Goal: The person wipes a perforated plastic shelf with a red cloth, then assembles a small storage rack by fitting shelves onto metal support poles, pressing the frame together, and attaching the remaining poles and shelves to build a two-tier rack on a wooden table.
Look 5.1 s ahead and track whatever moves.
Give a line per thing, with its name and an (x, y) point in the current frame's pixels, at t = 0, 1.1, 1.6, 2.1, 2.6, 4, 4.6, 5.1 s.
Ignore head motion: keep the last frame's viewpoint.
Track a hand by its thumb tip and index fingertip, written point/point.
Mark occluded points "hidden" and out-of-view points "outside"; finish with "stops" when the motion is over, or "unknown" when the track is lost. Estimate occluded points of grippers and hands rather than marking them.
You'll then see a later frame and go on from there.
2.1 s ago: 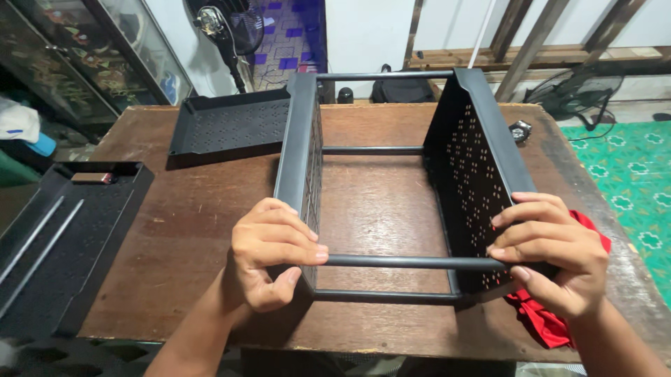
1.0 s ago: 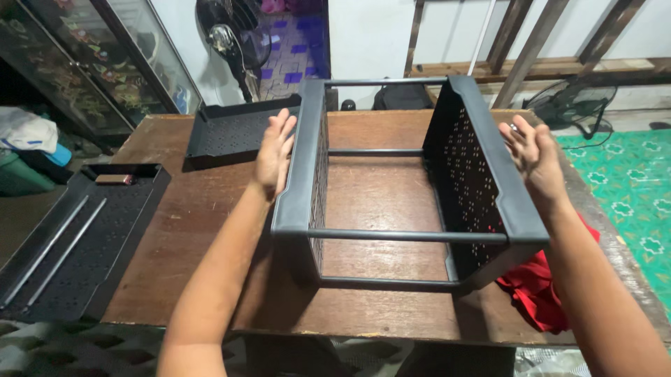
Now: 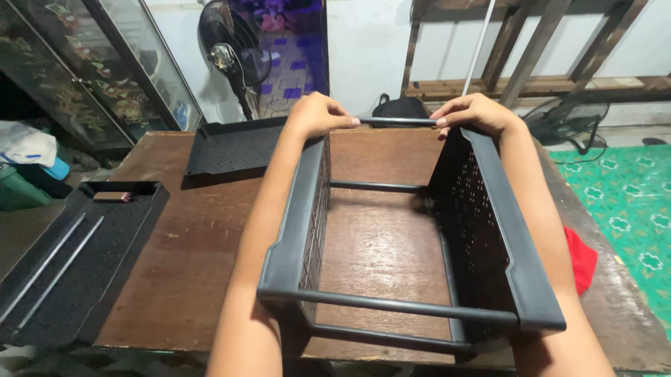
black two-tier plastic rack: (393, 225) (391, 227) (401, 231) (439, 169) (410, 193) (374, 193) (372, 193) (381, 189)
left hand: (352, 121)/(341, 116) (337, 111)/(335, 113) (324, 187)/(318, 184) (337, 125)/(339, 92) (361, 166)/(383, 150) (279, 249)/(277, 238) (278, 247)/(276, 237) (280, 218)/(278, 208)
right hand: (442, 122)/(435, 119) (444, 106)/(437, 110) (508, 171)/(486, 190) (532, 198)/(518, 174) (472, 240)/(473, 202) (480, 254)/(461, 238) (477, 261)/(457, 242) (470, 281)/(452, 266)

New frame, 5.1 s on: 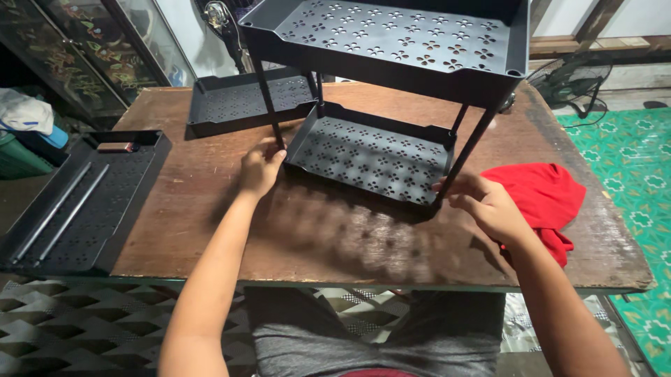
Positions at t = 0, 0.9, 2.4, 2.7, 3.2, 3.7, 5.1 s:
black two-tier plastic rack: (377, 105) (382, 102) (387, 99) (386, 96) (439, 100) (418, 100) (409, 117)
left hand: (283, 152)/(281, 143) (466, 95)/(507, 54) (477, 105)/(514, 66) (526, 138)/(500, 77) (429, 116)/(424, 81) (345, 91)/(343, 41) (438, 226)/(437, 211)
right hand: (458, 201)/(442, 188) (509, 104)/(475, 102) (529, 121)/(491, 105) (563, 84)/(568, 37) (611, 39)/(578, 15) (540, 93)/(516, 78) (454, 174)/(454, 180)

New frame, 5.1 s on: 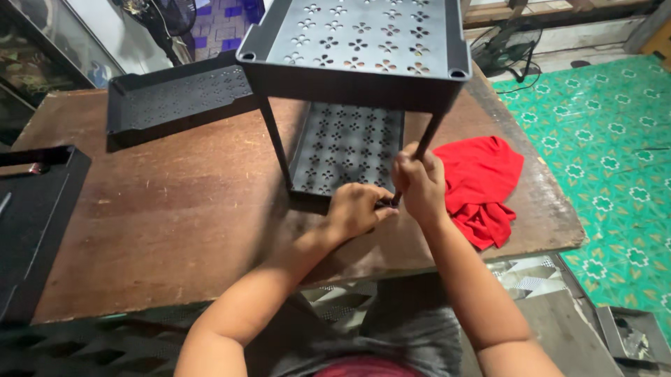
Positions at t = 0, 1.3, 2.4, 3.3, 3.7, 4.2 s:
black two-tier plastic rack: (351, 103) (355, 91) (349, 87) (342, 127) (301, 117) (303, 103)
left hand: (396, 213)/(393, 197) (397, 211)/(395, 198) (448, 57)/(442, 44) (335, 138)/(283, 106) (167, 122)/(140, 112) (162, 143)/(200, 170)
right hand: (405, 159)/(405, 165) (411, 161)/(412, 172) (421, 117)/(411, 132) (369, 211)/(352, 177) (494, 83)/(476, 72) (457, 69)/(421, 103)

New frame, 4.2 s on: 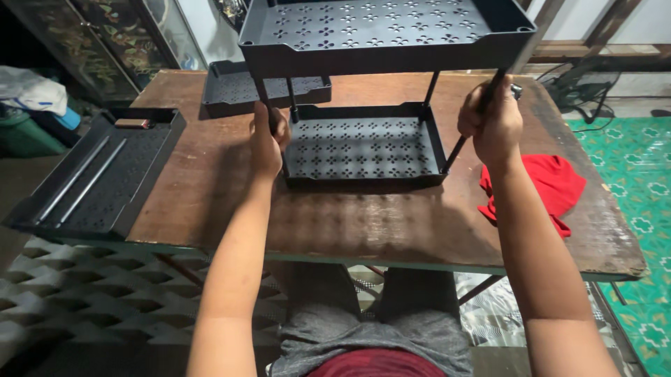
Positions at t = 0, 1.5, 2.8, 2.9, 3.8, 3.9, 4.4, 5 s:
black two-tier plastic rack: (372, 89) (378, 110) (373, 95) (373, 95) (372, 93) (372, 94) (369, 90) (387, 86)
left hand: (255, 106)/(275, 136) (291, 109)/(290, 107) (203, 79)/(216, 51) (205, 76)/(212, 43) (291, 194)/(280, 170) (288, 187)/(280, 171) (282, 169)/(264, 165) (559, 47)/(549, 26)
right hand: (512, 76)/(474, 105) (438, 108)/(435, 111) (489, 71)/(485, 69) (522, 62)/(517, 56) (448, 181)/(449, 156) (446, 181)/(447, 155) (449, 179)/(449, 151) (488, 90)/(493, 83)

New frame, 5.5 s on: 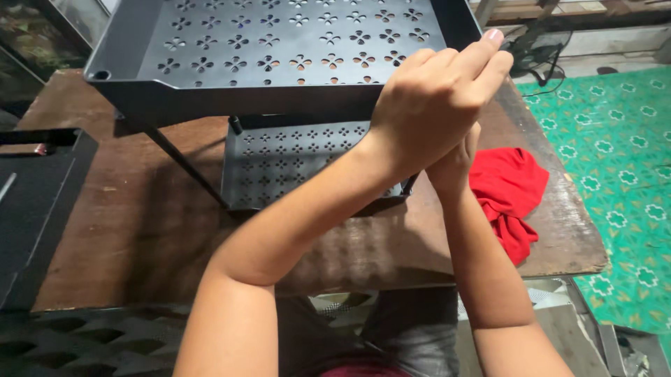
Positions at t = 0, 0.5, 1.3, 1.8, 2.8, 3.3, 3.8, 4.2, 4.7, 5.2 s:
black two-tier plastic rack: (304, 105) (327, 116) (306, 114) (282, 114) (300, 135) (315, 129) (322, 130) (323, 124) (330, 126) (321, 110)
left hand: (478, 83)/(492, 61) (481, 126)/(518, 66) (87, 150)/(62, 97) (68, 88)/(132, 73) (238, 188)/(211, 161) (418, 150)/(413, 120) (461, 105)/(479, 92) (458, 103)/(474, 99) (459, 111)/(476, 90) (444, 129)/(453, 123)
right hand: (422, 126)/(439, 111) (488, 113)/(460, 84) (429, 116)/(492, 55) (438, 71)/(451, 44) (415, 172)/(425, 123) (426, 170)/(413, 163) (419, 175)/(412, 166) (421, 173)/(411, 169) (445, 167)/(440, 148) (454, 83)/(482, 49)

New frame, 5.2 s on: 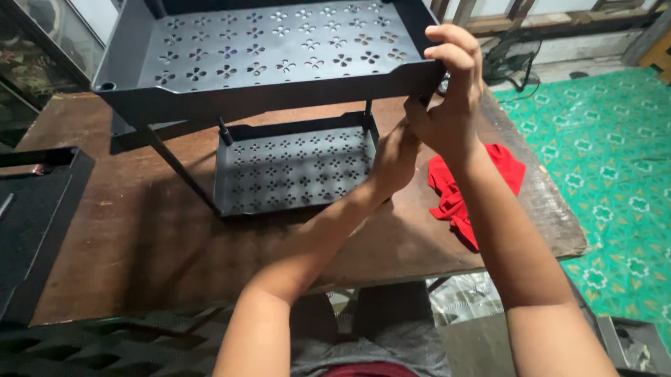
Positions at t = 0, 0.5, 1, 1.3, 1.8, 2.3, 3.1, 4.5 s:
black two-tier plastic rack: (285, 110) (279, 136) (286, 122) (280, 125) (279, 125) (285, 122) (285, 125) (282, 135)
left hand: (414, 127)/(423, 122) (411, 143)/(420, 135) (385, 204)/(387, 193) (384, 204)/(389, 201) (387, 206)/(388, 200) (391, 208)/(392, 205) (419, 160)/(409, 152) (357, 221)/(351, 198)
right hand: (415, 82)/(433, 48) (414, 108)/(441, 63) (408, 158)/(397, 166) (400, 156)/(403, 174) (406, 157)/(402, 175) (413, 162)/(402, 181) (425, 146)/(407, 133) (405, 194)/(404, 182)

